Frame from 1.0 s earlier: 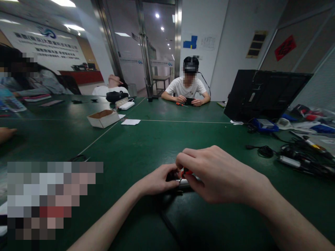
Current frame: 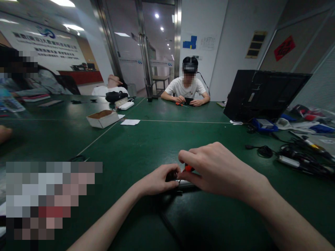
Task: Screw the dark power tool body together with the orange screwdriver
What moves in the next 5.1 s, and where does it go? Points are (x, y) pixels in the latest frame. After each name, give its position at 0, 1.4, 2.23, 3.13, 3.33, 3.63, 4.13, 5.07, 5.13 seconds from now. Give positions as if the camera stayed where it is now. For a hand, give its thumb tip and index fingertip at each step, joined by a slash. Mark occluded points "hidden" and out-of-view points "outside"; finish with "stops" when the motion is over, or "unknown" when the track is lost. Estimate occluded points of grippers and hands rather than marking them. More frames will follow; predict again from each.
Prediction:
dark and silver power tool body: hidden (183, 184) (183, 183) (186, 183) (186, 183) (186, 183) (175, 184) (184, 184) (184, 184)
right hand: (181, 174)/(187, 169) (184, 177)/(185, 171) (190, 177)/(186, 172) (173, 182)/(169, 180) unknown

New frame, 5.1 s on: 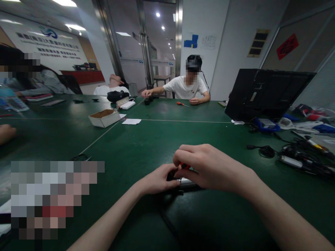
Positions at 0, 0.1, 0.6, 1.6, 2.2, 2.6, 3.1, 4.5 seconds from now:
right hand: (179, 173)/(177, 169) (179, 172)/(177, 169) (179, 172)/(176, 168) (178, 172)/(179, 168) (180, 178)/(179, 173) (179, 173)/(186, 170) (179, 172)/(185, 171) (187, 179)/(183, 174)

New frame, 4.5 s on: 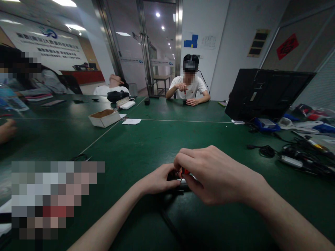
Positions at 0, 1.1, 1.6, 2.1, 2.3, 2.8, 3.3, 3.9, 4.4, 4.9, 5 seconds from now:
orange-handled screwdriver: (184, 172) (184, 172) (187, 170) (186, 164) (186, 165) (187, 166) (183, 173) (184, 169) (187, 166) stops
right hand: (187, 179)/(183, 174) (184, 177)/(181, 173) (180, 170)/(184, 170) (179, 169)/(186, 164) (181, 167)/(184, 163) (177, 171)/(183, 165) (188, 178)/(179, 173) (183, 171)/(181, 168) (178, 169)/(185, 165) (180, 173)/(185, 165) (178, 173)/(185, 166)

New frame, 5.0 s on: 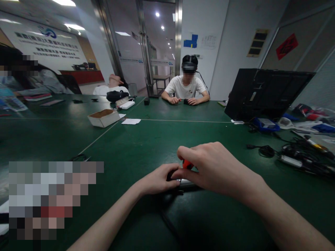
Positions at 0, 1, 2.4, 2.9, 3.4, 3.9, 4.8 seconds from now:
orange-handled screwdriver: (186, 165) (186, 165) (185, 170) (185, 170) (185, 169) (185, 168) (184, 171)
right hand: (178, 173)/(185, 166) (185, 170)/(183, 164) (179, 173)/(182, 170) (179, 176)/(183, 169) (180, 178)/(180, 166) (182, 174)/(183, 167) (184, 177)/(179, 169)

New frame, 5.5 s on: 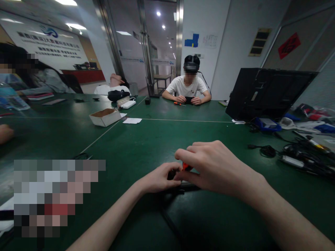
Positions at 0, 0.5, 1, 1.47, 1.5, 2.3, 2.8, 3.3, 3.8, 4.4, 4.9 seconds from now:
orange-handled screwdriver: (186, 167) (186, 168) (186, 167) (185, 169) (185, 168) (186, 170) (186, 168) (185, 168) (184, 156) (183, 145) (183, 145)
dark and silver power tool body: (184, 184) (184, 184) (184, 184) (183, 184) (183, 184) (183, 183) (183, 183) (183, 183) (186, 179) stops
right hand: (180, 172)/(182, 165) (180, 172)/(182, 166) (181, 173)/(181, 164) (185, 175)/(183, 168) (183, 174)/(183, 167) (186, 174)/(183, 169) (187, 172)/(183, 167) (187, 174)/(180, 167) (182, 163)/(177, 149) (181, 144)/(177, 130) (180, 145)/(179, 132)

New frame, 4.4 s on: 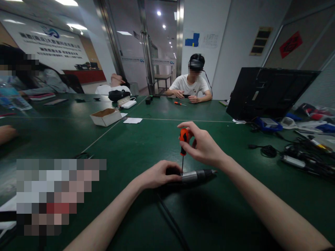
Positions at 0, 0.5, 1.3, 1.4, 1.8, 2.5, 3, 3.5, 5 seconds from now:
orange-handled screwdriver: (184, 145) (184, 145) (187, 151) (186, 153) (189, 154) (189, 155) (189, 155) (189, 155) (188, 152)
right hand: (181, 144)/(178, 130) (180, 145)/(179, 132) (177, 157)/(178, 147) (177, 159)/(178, 148) (186, 160)/(183, 151) (179, 159)/(184, 151) (181, 159)/(182, 149) stops

